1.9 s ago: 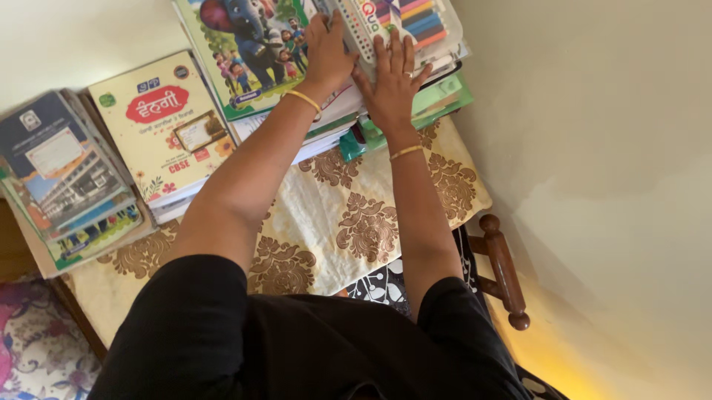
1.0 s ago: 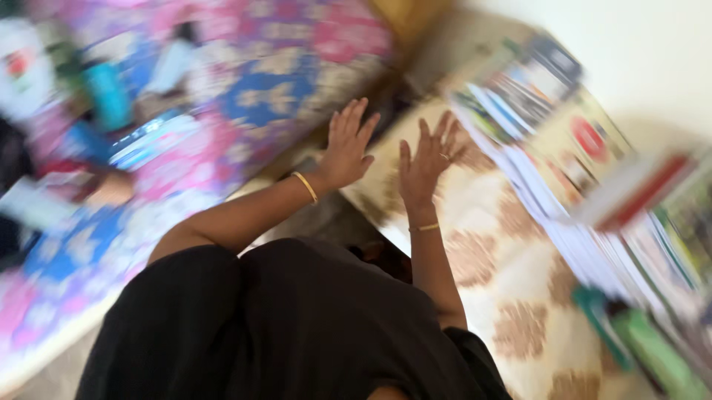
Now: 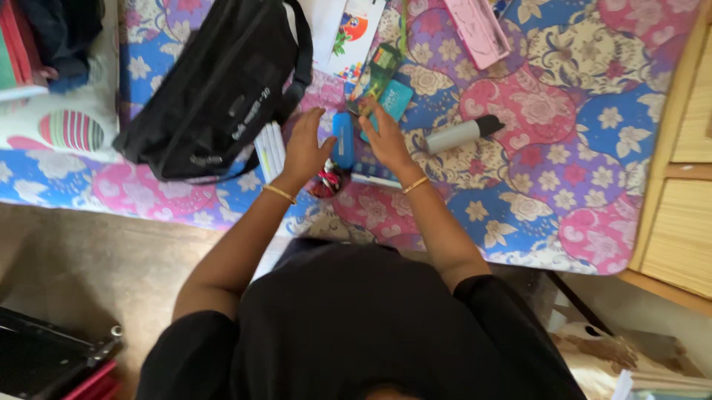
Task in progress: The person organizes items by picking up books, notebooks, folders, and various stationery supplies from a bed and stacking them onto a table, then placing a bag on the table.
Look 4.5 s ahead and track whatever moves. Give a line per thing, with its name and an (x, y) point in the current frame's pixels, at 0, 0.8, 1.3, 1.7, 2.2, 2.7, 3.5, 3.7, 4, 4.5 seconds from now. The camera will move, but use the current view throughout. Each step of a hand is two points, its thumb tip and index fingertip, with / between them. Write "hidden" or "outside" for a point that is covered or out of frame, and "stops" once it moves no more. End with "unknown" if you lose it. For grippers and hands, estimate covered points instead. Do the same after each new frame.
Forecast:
black shoulder bag: (217, 94) (214, 96) (212, 85) (218, 78) (280, 103) (280, 103) hidden hidden hidden hidden
stack of white lined papers: (336, 31) (338, 22) (347, 31) (355, 35) (429, 96) (532, 303) outside outside outside outside
left hand: (334, 144)/(322, 114) (300, 76)/(292, 45) (292, 67)/(282, 39) (307, 68)/(300, 55) (385, 116)/(387, 95) (515, 288)/(539, 270) outside outside outside outside
right hand: (363, 121)/(368, 101) (324, 26)/(353, 21) (358, 45)/(374, 30) (362, 48)/(366, 42) (464, 124)/(460, 106) (562, 344)/(558, 326) outside outside outside outside

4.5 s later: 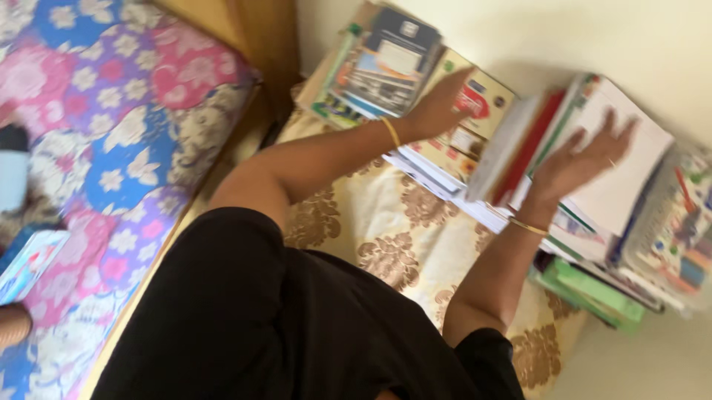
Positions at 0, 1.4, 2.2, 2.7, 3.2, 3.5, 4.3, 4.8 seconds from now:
stack of purple plastic stationery cases: hidden outside (356, 212) (352, 217) (360, 223) (460, 251) (482, 264) (482, 264)
left hand: (466, 112)/(467, 69) outside (337, 187)/(348, 171) (341, 203)/(345, 186) (351, 221)/(348, 188) (448, 261)/(441, 226) (432, 243)/(413, 205) (138, 254)/(107, 232)
right hand: (580, 132)/(607, 116) (243, 43)/(278, 9) (360, 262)/(398, 253) (354, 253)/(381, 246) (372, 262)/(377, 260) (476, 291)/(479, 285) (451, 288)/(480, 300) (159, 260)/(154, 242)

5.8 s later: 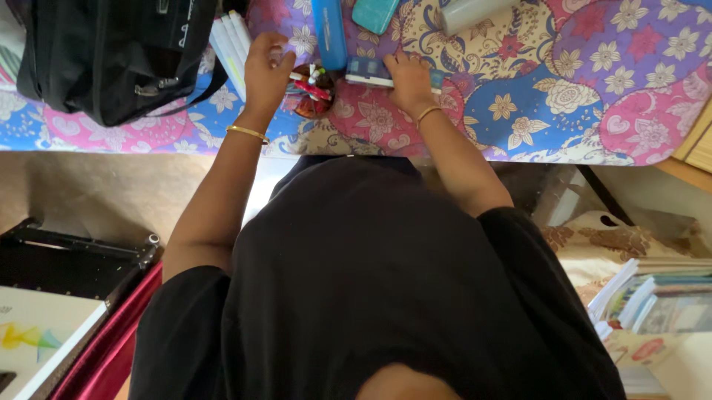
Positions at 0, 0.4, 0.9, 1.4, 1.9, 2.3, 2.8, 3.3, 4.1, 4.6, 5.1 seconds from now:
white and blue DOMS pencil tin: (384, 74) (404, 31) outside outside (415, 54) (480, 216) (541, 312) (578, 318) (639, 383) outside outside
teal pencil box: (376, 13) (376, 13) outside (405, 8) (463, 106) (510, 255) (517, 329) (521, 343) outside outside outside
dark green printed pencil tin: outside outside outside outside (430, 87) (490, 247) hidden hidden hidden outside outside
left hand: (293, 54)/(285, 41) outside outside outside (414, 51)/(423, 60) (486, 217)/(483, 215) (553, 320)/(543, 313) (586, 331)/(573, 325) (655, 398)/(642, 388) outside outside
right hand: (388, 92)/(386, 59) (394, 33)/(418, 12) outside (400, 13)/outside (480, 113)/(501, 97) (508, 269)/(524, 269) (522, 339)/(526, 341) (520, 347)/(524, 357) outside outside outside

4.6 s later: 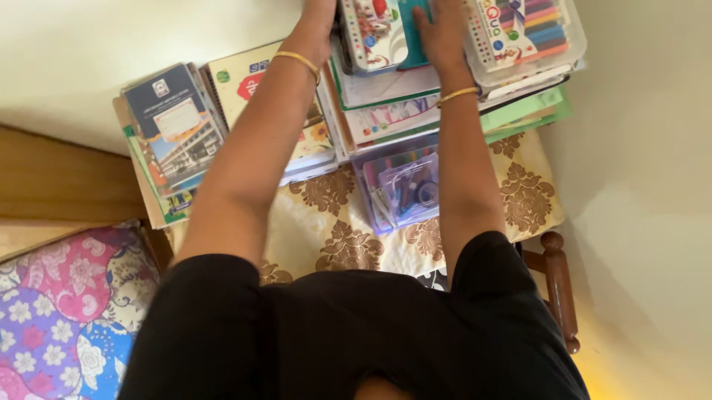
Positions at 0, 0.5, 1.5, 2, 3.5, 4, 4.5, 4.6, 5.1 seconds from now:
stack of purple plastic stationery cases: (400, 187) (400, 187) (400, 187) (415, 187) outside outside outside outside hidden
white and blue DOMS pencil tin: (374, 28) (403, 1) (403, 1) (403, 1) (403, 1) (403, 1) (403, 1) (403, 1) hidden
dark green printed pencil tin: (347, 44) (357, 16) (357, 16) (357, 16) (357, 16) (357, 16) (357, 16) (357, 16) hidden
right hand: (415, 10)/outside (449, 2)/outside (493, 140)/(513, 132) (433, 219)/(440, 216) outside (497, 3)/outside (398, 148)/(428, 117) (338, 193)/(356, 162) outside

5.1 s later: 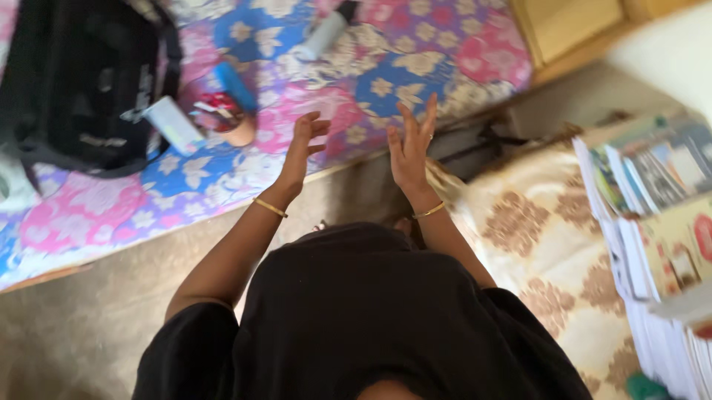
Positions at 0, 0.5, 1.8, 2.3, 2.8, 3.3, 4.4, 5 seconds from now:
brown pen holder with scissors and pens: (225, 119) (225, 119) (221, 116) (251, 60) (436, 134) (603, 289) (677, 321) (677, 321)
blue oblong case: (235, 86) (235, 86) (309, 13) (324, 46) (498, 215) (597, 381) (674, 376) (633, 369)
grey bottle with black cap: (328, 31) (328, 31) (337, 3) (347, 22) (538, 213) (619, 399) (688, 379) outside
left hand: (307, 122)/(323, 113) (198, 109)/(186, 105) (248, 121)/(202, 120) (266, 76)/(245, 54) (427, 155)/(438, 113) (574, 298)/(617, 269) outside (706, 391)/outside
right hand: (391, 128)/(402, 104) (279, 79)/(282, 67) (296, 20)/(313, 20) (320, 69)/(334, 47) (476, 205)/(506, 201) (580, 357)/(601, 373) (632, 354)/(671, 365) (625, 366)/(636, 378)

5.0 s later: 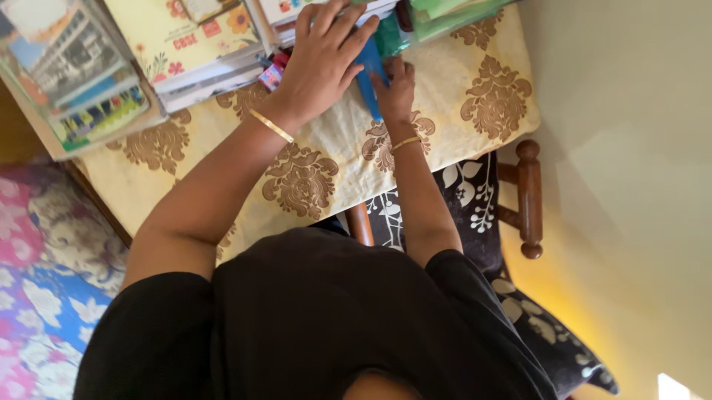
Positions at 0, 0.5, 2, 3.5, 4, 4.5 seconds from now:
pink pencil case: hidden hidden outside outside (53, 372) (190, 269)
thin green stick: hidden hidden outside outside (48, 320) (189, 237)
left hand: (357, 70)/(369, 22) (210, 205)/(192, 179) outside outside outside (139, 379)/(81, 367)
right hand: (373, 71)/(388, 60) (263, 142)/(275, 123) outside (59, 387)/(42, 359) (112, 346)/(137, 309) (235, 267)/(263, 240)

